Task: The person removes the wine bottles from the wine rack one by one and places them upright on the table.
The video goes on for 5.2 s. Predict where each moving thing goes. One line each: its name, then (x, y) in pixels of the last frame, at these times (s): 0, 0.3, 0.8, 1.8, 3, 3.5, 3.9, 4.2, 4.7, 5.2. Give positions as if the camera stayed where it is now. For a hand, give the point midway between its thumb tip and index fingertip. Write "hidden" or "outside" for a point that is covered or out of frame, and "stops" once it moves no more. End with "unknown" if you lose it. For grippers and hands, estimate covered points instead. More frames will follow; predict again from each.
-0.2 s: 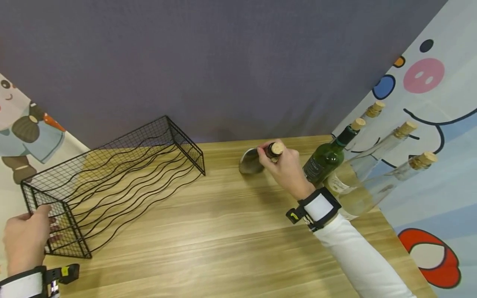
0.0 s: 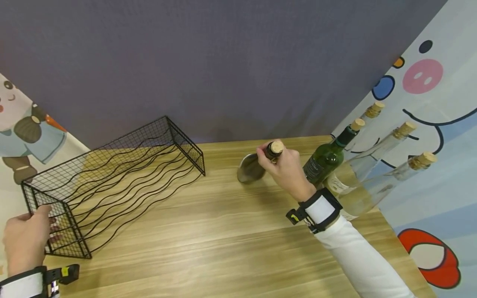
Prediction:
dark olive wine bottle with cork: (255, 165) (253, 173) (255, 184) (254, 188) (258, 187) (266, 184) (271, 182) (275, 179) (281, 179) (293, 179)
right hand: (263, 151) (260, 152) (258, 156) (253, 163) (259, 161) (269, 157) (275, 154) (279, 152) (288, 150) (304, 150)

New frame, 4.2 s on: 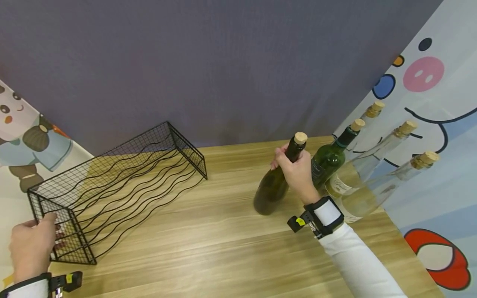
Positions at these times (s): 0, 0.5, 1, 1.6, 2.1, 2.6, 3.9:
dark olive wine bottle with cork: (276, 181) (282, 181) (294, 180) (307, 182) (317, 185) (327, 185) hidden
right hand: (280, 154) (289, 152) (304, 152) (320, 153) (335, 155) (346, 154) unknown

